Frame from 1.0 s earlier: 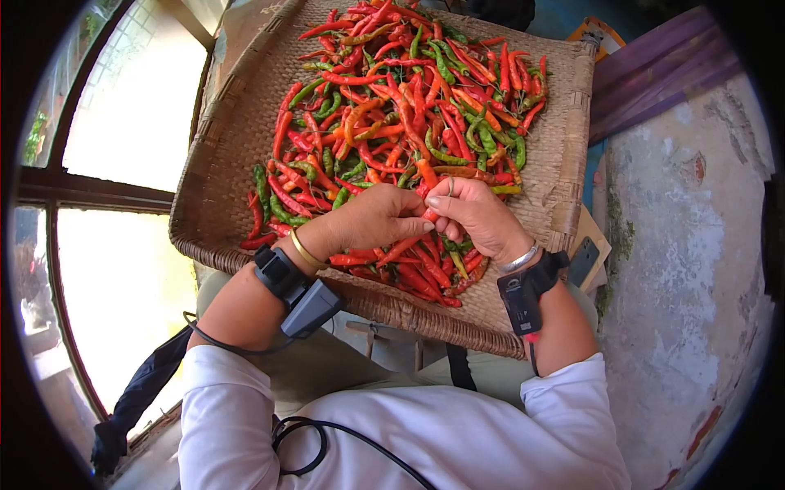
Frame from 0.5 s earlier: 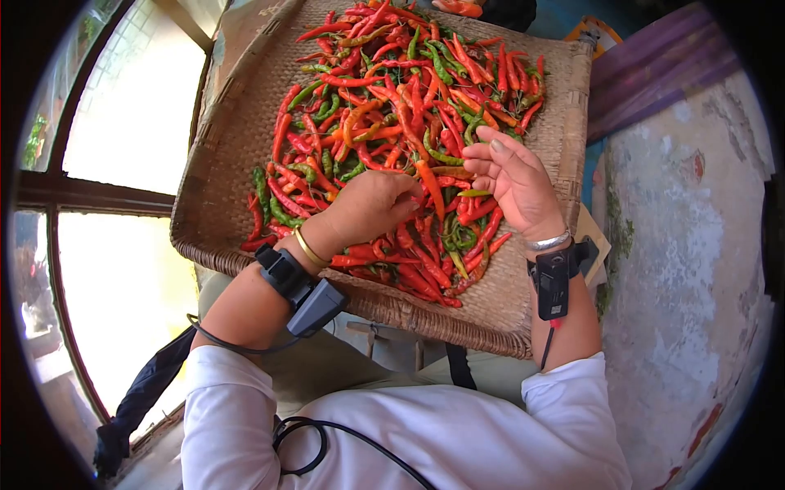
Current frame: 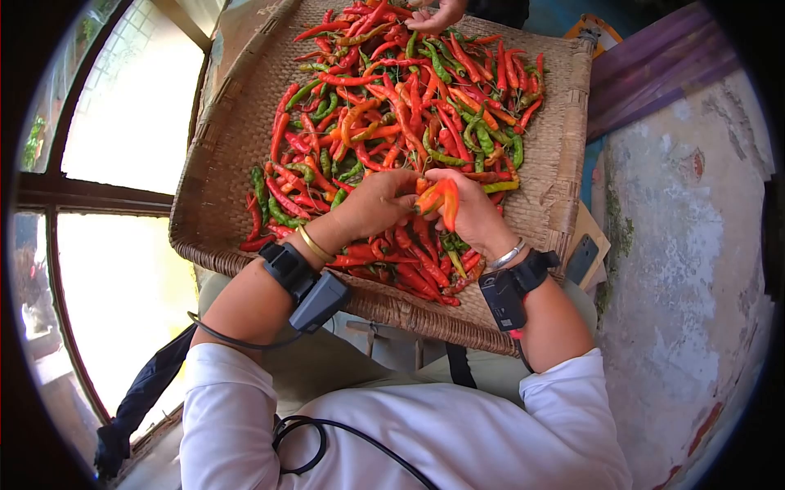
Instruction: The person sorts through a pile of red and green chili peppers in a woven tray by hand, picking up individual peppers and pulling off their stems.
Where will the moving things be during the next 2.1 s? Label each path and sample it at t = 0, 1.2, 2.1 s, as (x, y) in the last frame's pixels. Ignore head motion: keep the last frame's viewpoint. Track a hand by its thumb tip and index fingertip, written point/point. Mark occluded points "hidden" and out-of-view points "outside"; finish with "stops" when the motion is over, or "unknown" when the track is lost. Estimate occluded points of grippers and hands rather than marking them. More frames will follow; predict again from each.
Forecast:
red chili pepper: hidden (400, 243) (419, 216)
left hand: (418, 201)/(422, 191) (392, 256)/(395, 246) (412, 237)/(416, 218)
right hand: (430, 197)/(426, 175) (467, 183)/(463, 174) (462, 208)/(463, 207)

